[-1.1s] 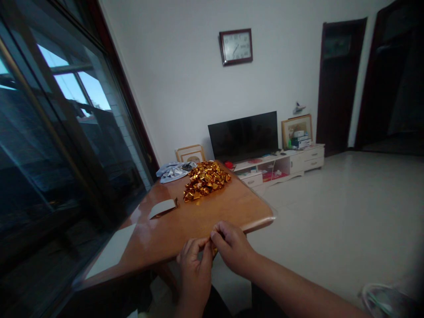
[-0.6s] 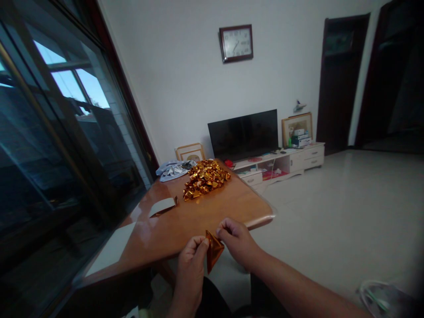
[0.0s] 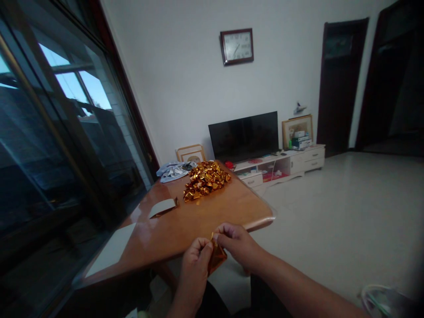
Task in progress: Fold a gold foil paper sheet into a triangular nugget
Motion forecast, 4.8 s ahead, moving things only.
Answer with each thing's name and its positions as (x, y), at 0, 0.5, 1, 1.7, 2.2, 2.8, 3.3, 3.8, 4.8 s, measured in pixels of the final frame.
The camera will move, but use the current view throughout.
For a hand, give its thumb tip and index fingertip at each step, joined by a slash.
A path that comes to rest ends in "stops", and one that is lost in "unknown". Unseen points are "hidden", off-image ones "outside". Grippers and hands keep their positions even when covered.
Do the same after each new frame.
folded gold foil paper sheet: (217, 254) (219, 247) (223, 248) (216, 246) (214, 242) (212, 240) (212, 240) (216, 241) (213, 237)
left hand: (215, 242)/(213, 251) (213, 244)/(213, 256) (210, 253)/(214, 248) (208, 253)/(211, 252) (205, 248)/(210, 247) (204, 244)/(207, 245) (204, 243)/(208, 245) (209, 247)/(211, 244) (207, 246)/(207, 234)
right hand: (215, 237)/(217, 242) (225, 230)/(227, 238) (229, 231)/(232, 239) (227, 230)/(229, 237) (224, 232)/(227, 236) (221, 240)/(222, 237) (222, 242)/(222, 239) unknown

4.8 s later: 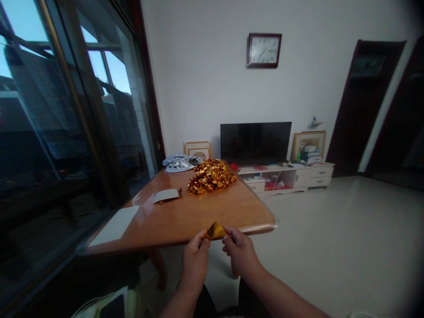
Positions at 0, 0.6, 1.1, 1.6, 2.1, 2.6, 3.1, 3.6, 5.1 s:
left hand: (209, 239)/(209, 228) (210, 240)/(211, 230) (210, 241)/(211, 231) (209, 241)/(211, 232) (210, 243)/(213, 234) (211, 243)/(210, 241) (212, 241)/(213, 240) (212, 242)/(215, 239) (212, 239)/(212, 241)
right hand: (224, 237)/(220, 230) (225, 240)/(219, 234) (225, 242)/(219, 237) (226, 245)/(221, 246) (227, 245)/(225, 249) (229, 241)/(228, 247) stops

